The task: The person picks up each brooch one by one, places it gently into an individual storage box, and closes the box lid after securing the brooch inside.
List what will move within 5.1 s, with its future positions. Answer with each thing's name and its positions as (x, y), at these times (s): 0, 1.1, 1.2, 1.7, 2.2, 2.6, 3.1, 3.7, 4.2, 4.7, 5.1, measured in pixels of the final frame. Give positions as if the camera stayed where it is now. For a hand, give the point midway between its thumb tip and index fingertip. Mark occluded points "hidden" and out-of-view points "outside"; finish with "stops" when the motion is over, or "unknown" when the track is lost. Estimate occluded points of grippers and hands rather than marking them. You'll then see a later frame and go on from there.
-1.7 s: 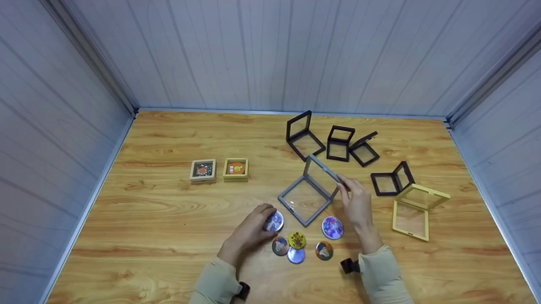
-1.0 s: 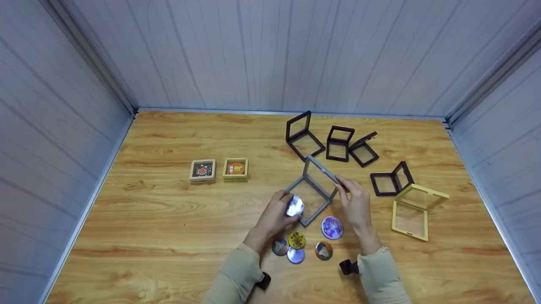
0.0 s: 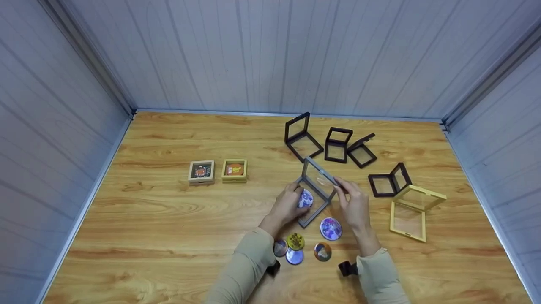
large gray frame box: (308, 193) (308, 193) (308, 194) (306, 196) (304, 199) stops
left hand: (304, 196) (291, 198) (289, 199) (283, 197) (283, 198) (283, 199) (282, 199) (282, 199) (282, 196) (288, 204) (286, 204)
right hand: (332, 181) (333, 182) (332, 182) (328, 186) (318, 198) (308, 210) (302, 217) (300, 221) (298, 221) (313, 208) (339, 193)

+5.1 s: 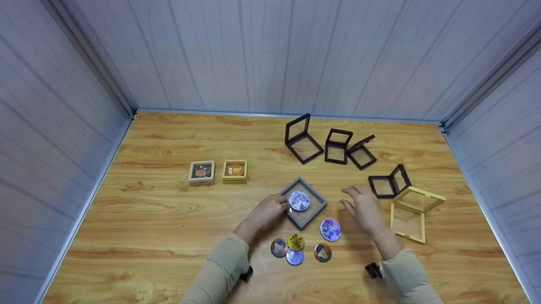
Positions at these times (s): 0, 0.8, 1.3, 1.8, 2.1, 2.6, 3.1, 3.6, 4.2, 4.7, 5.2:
blue and white round brooch: (298, 201) (282, 202) (263, 206) (243, 212) (234, 214) (216, 215) (204, 214) (198, 214) stops
large gray frame box: (301, 203) (284, 204) (265, 209) (245, 214) (235, 216) (218, 216) (205, 215) (198, 215) stops
large yellow frame box: (413, 213) (412, 213) (412, 214) (408, 216) (399, 215) (384, 213) (370, 208) (360, 206) stops
left hand: (286, 205) (270, 211) (252, 218) (234, 225) (225, 230) (208, 232) (195, 231) (190, 231) (193, 230) (224, 220) (278, 220)
right hand: (339, 194) (412, 192) (428, 199) (427, 201) (419, 202) (405, 203) (389, 198) (376, 196) stops

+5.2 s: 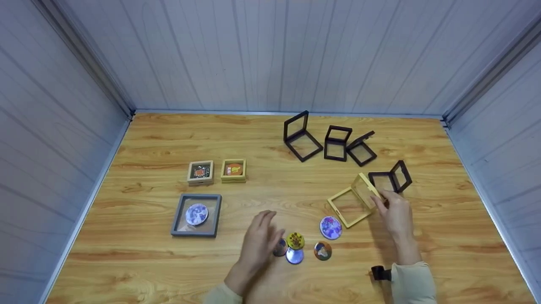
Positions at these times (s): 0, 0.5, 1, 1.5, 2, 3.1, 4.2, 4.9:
purple round brooch: (331, 227) (331, 227) (331, 227) (331, 228) (333, 228) (351, 209) stops
left hand: (277, 219) (312, 221) (328, 225) (330, 226) (331, 226) (349, 208) (350, 205) (341, 204)

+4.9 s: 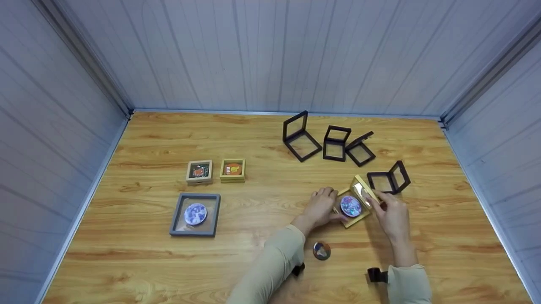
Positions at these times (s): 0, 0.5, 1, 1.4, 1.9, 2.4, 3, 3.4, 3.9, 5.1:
large yellow frame box: (353, 203) (353, 204) (350, 206) (349, 208) (349, 207) (350, 207) (350, 207) (351, 207) (345, 209) (305, 201)
purple round brooch: (351, 206) (351, 206) (351, 206) (351, 206) (351, 206) (351, 206) (351, 206) (350, 207) (344, 209) (304, 201)
left hand: (340, 204) (332, 204) (332, 204) (332, 203) (331, 203) (332, 204) (333, 204) (335, 210) (328, 211) (292, 207)
right hand: (367, 193) (365, 196) (356, 202) (347, 210) (341, 215) (338, 219) (344, 213) (353, 189) (355, 154) (361, 136)

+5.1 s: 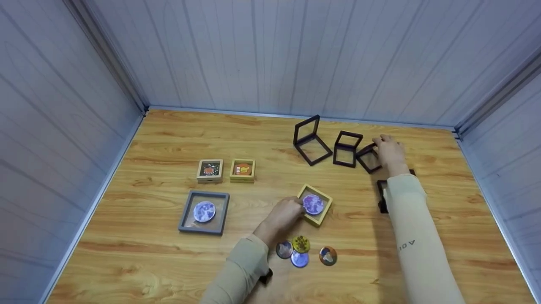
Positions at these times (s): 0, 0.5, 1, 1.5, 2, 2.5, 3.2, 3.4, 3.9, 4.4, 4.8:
large yellow frame box: (314, 205) (292, 201) (279, 201) (266, 203) (256, 206) (249, 209) stops
purple round brooch: (313, 204) (291, 199) (279, 200) (267, 203) (256, 205) (250, 208) stops
small black frame box: (370, 156) (369, 161) (368, 166) (360, 174) (350, 183) (338, 189) (329, 200) (326, 203) stops
left hand: (300, 210) (284, 207) (271, 209) (259, 213) (249, 217) (243, 220) (242, 220) (242, 220) (253, 217) (280, 233) (286, 243)
right hand: (373, 143) (371, 148) (369, 154) (366, 161) (356, 171) (343, 178) (334, 190) (332, 193) (330, 195) stops

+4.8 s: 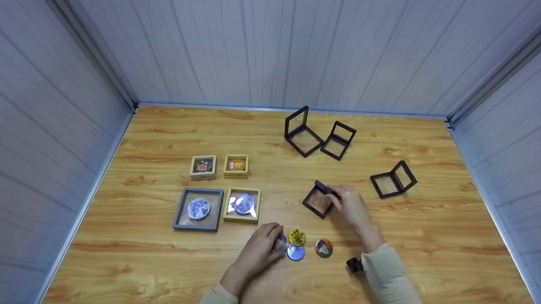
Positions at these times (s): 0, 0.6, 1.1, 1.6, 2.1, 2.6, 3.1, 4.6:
dark multicolored round brooch: (280, 243) (280, 243) (284, 237) (302, 221) (314, 206) (317, 201) stops
left hand: (282, 237) (283, 239) (286, 232) (303, 218) (315, 203) (319, 198) (320, 197) (305, 202)

